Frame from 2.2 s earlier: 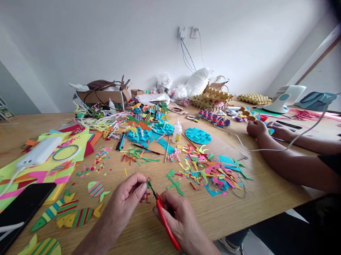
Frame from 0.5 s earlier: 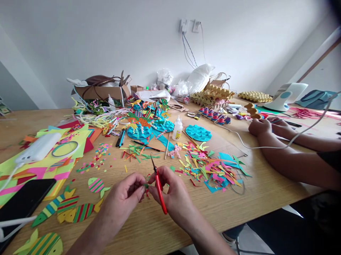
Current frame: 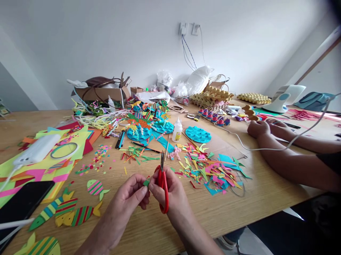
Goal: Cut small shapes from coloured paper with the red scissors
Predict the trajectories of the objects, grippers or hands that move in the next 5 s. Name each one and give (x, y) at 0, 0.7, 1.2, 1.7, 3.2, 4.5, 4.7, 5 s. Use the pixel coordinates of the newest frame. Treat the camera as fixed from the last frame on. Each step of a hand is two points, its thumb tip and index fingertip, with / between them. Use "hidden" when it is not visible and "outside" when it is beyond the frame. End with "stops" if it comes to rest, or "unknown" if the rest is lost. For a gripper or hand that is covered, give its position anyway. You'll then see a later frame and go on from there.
red-handled scissors: (163, 183) (159, 186) (154, 210) (154, 209) (154, 212) (154, 210) (155, 208) (160, 196)
small green paper piece: (146, 183) (145, 184) (141, 183) (141, 184) (141, 186) (138, 185) (137, 186) (138, 189)
left hand: (149, 185)/(149, 189) (145, 185)/(143, 194) (141, 183)/(141, 191) (142, 186)/(142, 194) (141, 186)/(140, 196) (138, 184)/(137, 193) (137, 185)/(136, 191) (138, 190)/(137, 196)
right hand: (146, 184)/(154, 181) (146, 187)/(152, 186) (146, 205)/(153, 211) (147, 204)/(156, 213) (146, 208)/(155, 215) (146, 209)/(158, 215) (147, 206)/(158, 212) (149, 199)/(156, 200)

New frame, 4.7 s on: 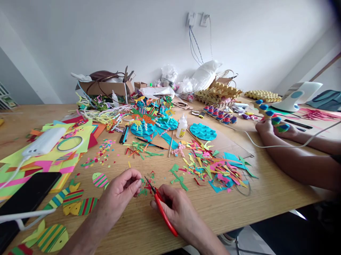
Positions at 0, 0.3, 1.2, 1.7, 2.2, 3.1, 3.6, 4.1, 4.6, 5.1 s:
red-handled scissors: (160, 203) (165, 192) (164, 178) (161, 206) (158, 207) (159, 208) (158, 209) (158, 208) (157, 205) (164, 204)
small green paper piece: (142, 181) (143, 184) (150, 181) (144, 182) (145, 180) (145, 181) (143, 181) (142, 182) (134, 178) (89, 161)
left hand: (142, 180)/(142, 186) (144, 185)/(142, 190) (150, 183)/(148, 193) (142, 181)/(143, 190) (144, 181)/(145, 189) (144, 181)/(146, 188) (143, 181)/(145, 188) (141, 180)/(141, 189) (134, 176)/(132, 184) (91, 161)/(88, 168)
right hand: (152, 201)/(163, 207) (154, 194)/(162, 195) (148, 183)/(158, 177) (152, 202)/(158, 208) (150, 202)/(152, 209) (150, 202)/(158, 211) (150, 203)/(160, 212) (150, 204)/(161, 213) (152, 201)/(162, 209) (163, 197)/(166, 205)

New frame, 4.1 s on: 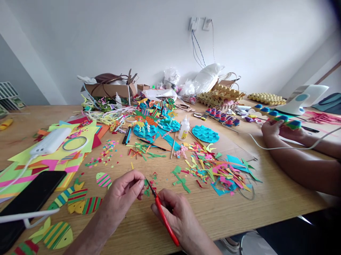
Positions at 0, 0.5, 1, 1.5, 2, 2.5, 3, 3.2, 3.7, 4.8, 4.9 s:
red-handled scissors: (160, 209) (160, 206) (166, 206) (166, 204) (165, 206) (196, 197) (210, 189) (208, 189) (210, 191) (177, 189) (178, 187)
small green paper piece: (145, 182) (138, 178) (93, 160) (95, 163) hidden hidden hidden hidden hidden hidden hidden
long green paper scrap: (180, 179) (180, 179) (180, 179) (180, 179) (180, 179) (180, 179) (180, 179) (188, 187) (190, 180) (157, 184) (153, 186)
left hand: (144, 181)/(145, 189) (137, 176)/(135, 184) (95, 161)/(92, 168) (97, 160)/(97, 159) (138, 184)/(158, 186) (151, 180)/(151, 187) (183, 178)/(187, 182) (186, 183)/(188, 187) (184, 178)/(187, 182) (154, 184)/(152, 185) (151, 186)/(149, 188)
right hand: (153, 204)/(163, 213) (155, 201)/(164, 210) (165, 198)/(169, 207) (167, 198)/(169, 203) (169, 200)/(169, 202) (186, 188)/(190, 193) (199, 182)/(201, 187) (199, 182)/(200, 186) (200, 183)/(201, 186) (161, 192)/(169, 185) (165, 187)/(171, 184)

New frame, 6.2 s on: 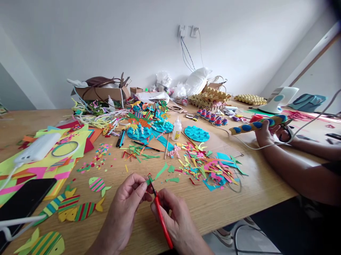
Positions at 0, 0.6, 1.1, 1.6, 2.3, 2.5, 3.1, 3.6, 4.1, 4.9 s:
red-handled scissors: (160, 211) (160, 214) (161, 212) (169, 193) (165, 189) (163, 186) (160, 188) (164, 191) (155, 211) (156, 209)
long green paper scrap: (150, 181) (146, 184) (142, 183) (150, 193) (152, 185) (152, 190) (151, 191) (148, 182) (144, 181) (144, 184)
left hand: (148, 183)/(148, 190) (148, 183)/(147, 187) (145, 182)/(142, 186) (151, 195)/(148, 197) (154, 189)/(151, 195) (151, 192)/(150, 201) (151, 193)/(151, 199) (147, 185)/(146, 193) (145, 184)/(144, 191) (144, 184)/(144, 190)
right hand: (153, 202)/(160, 213) (152, 205)/(160, 217) (150, 205)/(159, 218) (155, 195)/(161, 192) (150, 189)/(157, 185) (151, 189)/(158, 186) (153, 190)/(156, 186) (151, 190)/(157, 190) (147, 206)/(154, 210) (147, 205)/(161, 212)

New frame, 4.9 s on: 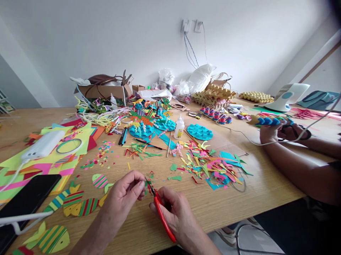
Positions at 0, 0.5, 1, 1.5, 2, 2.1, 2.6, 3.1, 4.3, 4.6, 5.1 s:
red-handled scissors: (159, 207) (159, 205) (157, 208) (157, 206) (158, 206) (158, 206) (161, 200) (149, 189) (163, 192) (154, 204) (154, 204)
left hand: (146, 182)/(146, 188) (143, 179)/(142, 183) (148, 180)/(146, 181) (151, 181)/(148, 183) (148, 181)/(147, 182) (148, 180)/(146, 181) (144, 182)/(142, 184) (143, 187)/(149, 189) (146, 182)/(145, 188) (142, 180)/(142, 185) (144, 183)/(145, 189)
right hand: (149, 203)/(163, 210) (149, 203)/(160, 211) (148, 202)/(154, 206) (148, 200)/(156, 207) (148, 201)/(160, 209) (147, 201)/(160, 209) (150, 199)/(161, 201) (150, 188)/(148, 185) (151, 189)/(158, 192) (148, 200)/(155, 204) (148, 199)/(157, 206)

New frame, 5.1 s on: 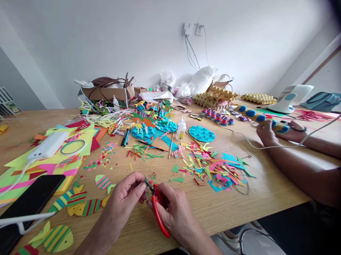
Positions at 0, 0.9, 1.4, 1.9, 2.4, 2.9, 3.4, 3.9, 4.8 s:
red-handled scissors: (156, 205) (158, 207) (162, 201) (157, 188) (162, 184) (162, 183) (160, 207) stops
left hand: (147, 184)/(148, 190) (142, 182)/(144, 186) (142, 183)/(142, 186) (145, 187)/(147, 193) (150, 186)/(146, 193) (149, 187)/(150, 196) (143, 183)/(144, 190) (145, 185)/(144, 194) (144, 187)/(143, 194)
right hand: (151, 200)/(160, 207) (152, 206)/(164, 210) (152, 201)/(161, 201) (151, 188)/(155, 185) (146, 190)/(156, 182) (150, 187)/(156, 182) (150, 203)/(156, 209) (148, 205)/(155, 212) (150, 208)/(164, 214)

